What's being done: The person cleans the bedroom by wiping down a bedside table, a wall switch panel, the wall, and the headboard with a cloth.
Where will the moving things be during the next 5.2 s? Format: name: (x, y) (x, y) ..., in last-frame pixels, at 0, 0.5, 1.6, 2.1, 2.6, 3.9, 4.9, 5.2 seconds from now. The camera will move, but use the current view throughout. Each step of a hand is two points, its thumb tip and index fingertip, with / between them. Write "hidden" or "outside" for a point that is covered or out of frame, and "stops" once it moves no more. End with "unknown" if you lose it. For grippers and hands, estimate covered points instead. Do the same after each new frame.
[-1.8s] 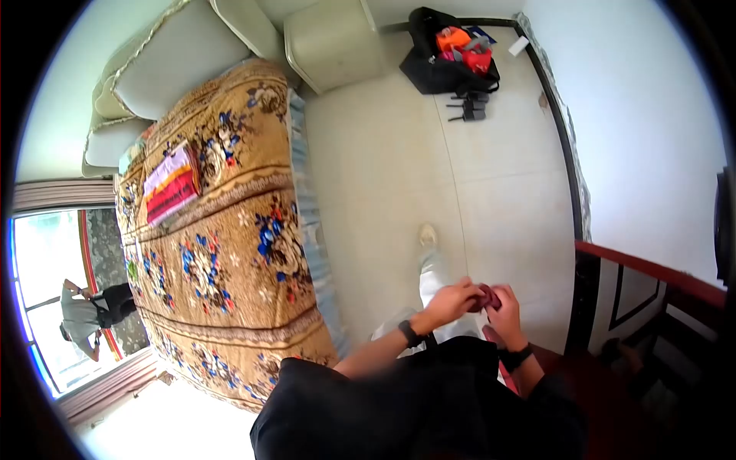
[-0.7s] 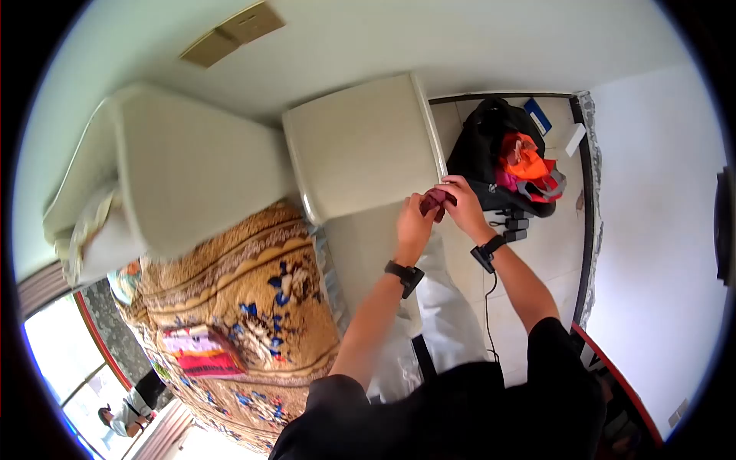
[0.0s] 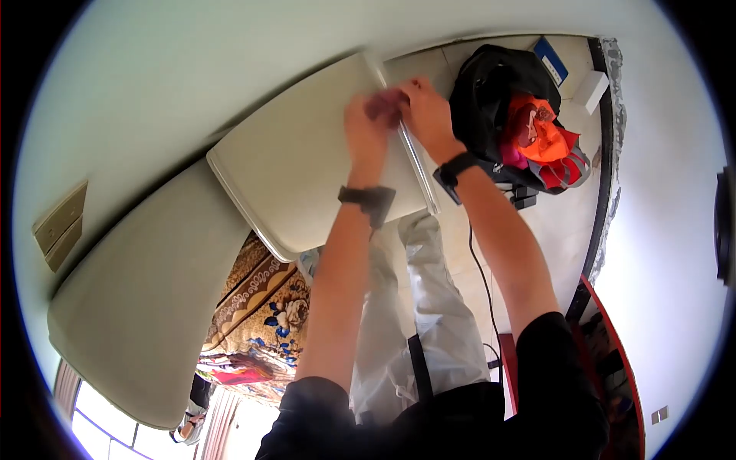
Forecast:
maroon cloth: (386, 106) (426, 203) (366, 259) (250, 452) outside (162, 438) (185, 454) (157, 429)
left hand: (388, 115)/(380, 109) (420, 211)/(413, 197) (363, 264)/(359, 256) (253, 450)/(234, 436) outside/(152, 457) (155, 431)/(147, 431) (188, 448)/(176, 444) (175, 439)/(144, 414)
right hand: (402, 106)/(396, 96) (436, 203)/(431, 189) (370, 261)/(371, 257) (260, 459)/(233, 453) outside (174, 441)/(153, 433) (192, 459)/(169, 450) (168, 430)/(134, 408)

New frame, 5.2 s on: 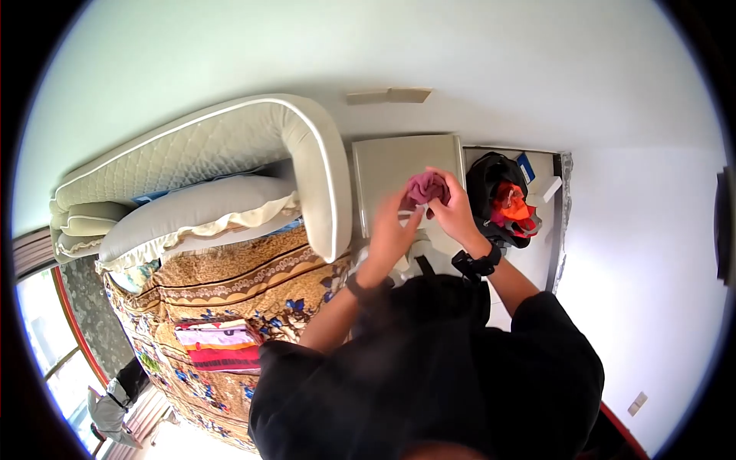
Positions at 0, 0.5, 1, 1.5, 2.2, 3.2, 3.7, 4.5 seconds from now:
maroon cloth: (427, 189) (403, 103) (406, 107) (433, 95) (438, 95) (398, 103) (415, 103) (426, 207)
left hand: (418, 210)/(407, 185) (398, 109)/(392, 112) (401, 113)/(394, 109) (432, 104)/(430, 91) (435, 105)/(434, 94) (399, 112)/(392, 104) (412, 113)/(407, 105) (423, 213)/(420, 208)
right hand: (425, 197)/(425, 170) (404, 105)/(414, 104) (409, 106)/(416, 111) (440, 95)/(441, 106) (442, 96)/(444, 106) (401, 103)/(409, 109) (418, 102)/(424, 111) (428, 209)/(431, 206)

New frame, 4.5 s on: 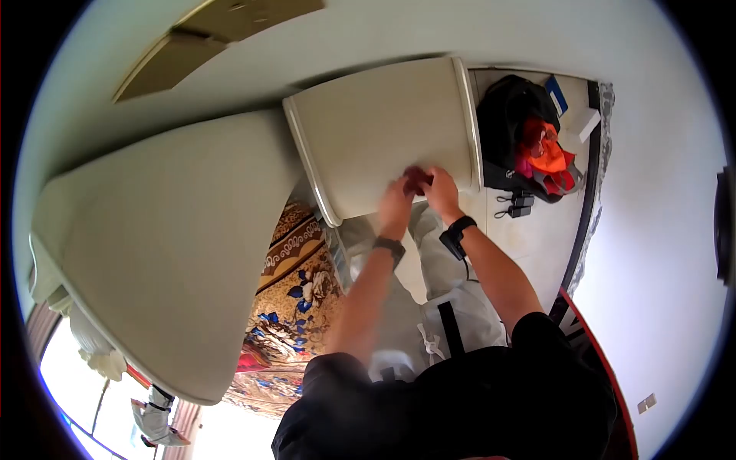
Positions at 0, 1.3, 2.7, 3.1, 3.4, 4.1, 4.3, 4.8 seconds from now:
maroon cloth: (416, 179) (410, 132) (432, 164) (430, 114) (414, 153) (364, 194) (415, 246) (558, 335)
left hand: (411, 190)/(407, 180) (412, 141)/(407, 136) (426, 171)/(424, 166) (426, 124)/(424, 117) (409, 161)/(406, 155) (364, 204)/(360, 200) (407, 253)/(406, 244) (546, 341)/(553, 325)
right hand: (420, 182)/(425, 176) (419, 134)/(420, 127) (437, 167)/(435, 159) (437, 117)/(436, 109) (418, 155)/(420, 149) (370, 192)/(369, 192) (419, 244)/(420, 246) (563, 342)/(572, 333)

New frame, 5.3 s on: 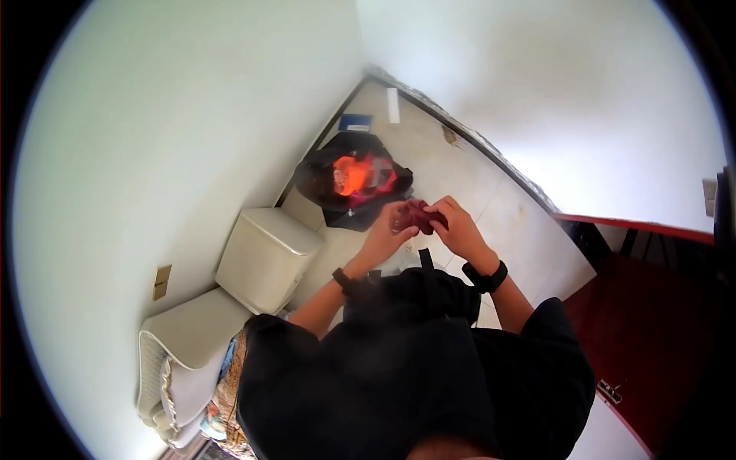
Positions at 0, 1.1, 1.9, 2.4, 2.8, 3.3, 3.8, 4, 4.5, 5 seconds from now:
maroon cloth: (416, 216) (577, 8) (578, 12) (554, 32) (577, 15) (620, 66) outside outside (593, 18) (581, 27)
left hand: (414, 230)/(403, 201) (571, 11)/(569, 5) (569, 12)/(570, 11) (550, 33)/(549, 29) (569, 16)/(572, 13) (611, 60)/(613, 56) (533, 1)/outside outside (585, 19)/(584, 13) (575, 30)/(575, 27)
right hand: (433, 222)/(428, 212) (579, 16)/(588, 10) (580, 18)/(588, 9) (556, 41)/(562, 30) (581, 25)/(587, 14) (614, 75)/(623, 69) (546, 9)/outside (547, 1)/outside (593, 27)/(600, 19) (585, 35)/(593, 25)

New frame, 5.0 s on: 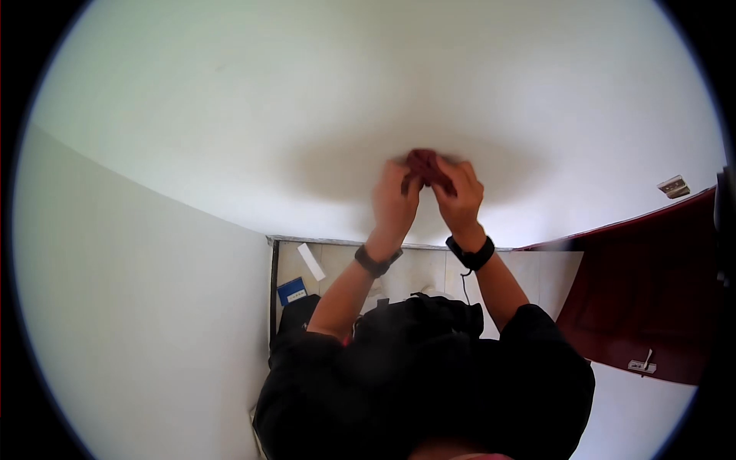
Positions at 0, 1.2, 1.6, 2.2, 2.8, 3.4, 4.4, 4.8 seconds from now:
maroon cloth: (424, 167) (522, 134) (446, 196) (558, 168) (486, 173) (515, 195) (498, 199) (546, 132)
left hand: (418, 176)/(417, 170) (506, 146)/(495, 139) (442, 200)/(438, 197) (547, 175)/(543, 174) (473, 179)/(476, 180) (506, 198)/(503, 197) (490, 201)/(488, 199) (529, 138)/(529, 142)
right hand: (435, 178)/(439, 159) (520, 148)/(531, 134) (458, 202)/(461, 190) (552, 176)/(562, 170) (499, 180)/(507, 167) (522, 202)/(529, 192) (504, 205)/(508, 195) (555, 146)/(567, 135)

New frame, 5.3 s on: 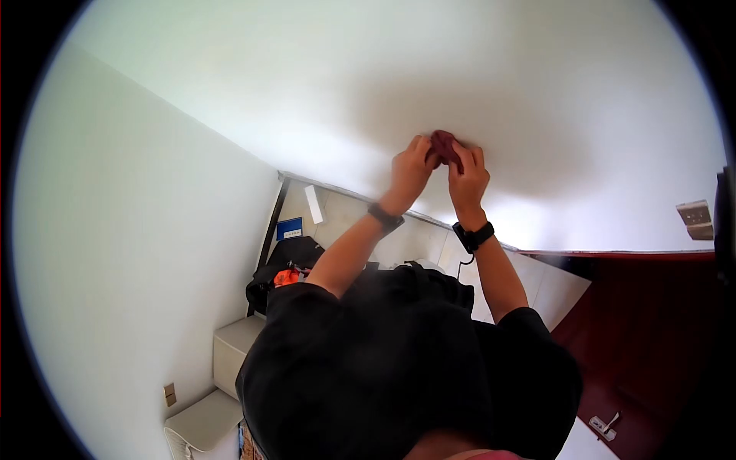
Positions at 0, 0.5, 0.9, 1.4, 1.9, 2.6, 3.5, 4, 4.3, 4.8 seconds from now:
maroon cloth: (444, 146) (377, 128) (310, 93) (363, 121) (299, 107) (340, 118) (302, 111) (302, 105) (317, 132) (224, 163)
left hand: (434, 152)/(431, 147) (374, 133)/(367, 131) (308, 98)/(303, 94) (354, 126)/(347, 123) (297, 115)/(292, 116) (331, 120)/(325, 115) (296, 118)/(292, 116) (292, 114)/(285, 110) (310, 144)/(308, 139) (228, 175)/(220, 171)
right hand: (453, 158)/(453, 144) (387, 136)/(381, 121) (326, 100)/(314, 83) (375, 132)/(369, 119) (309, 116)/(303, 103) (355, 127)/(351, 116) (306, 119)/(303, 107) (309, 117)/(307, 102) (321, 142)/(318, 125) (233, 167)/(221, 149)

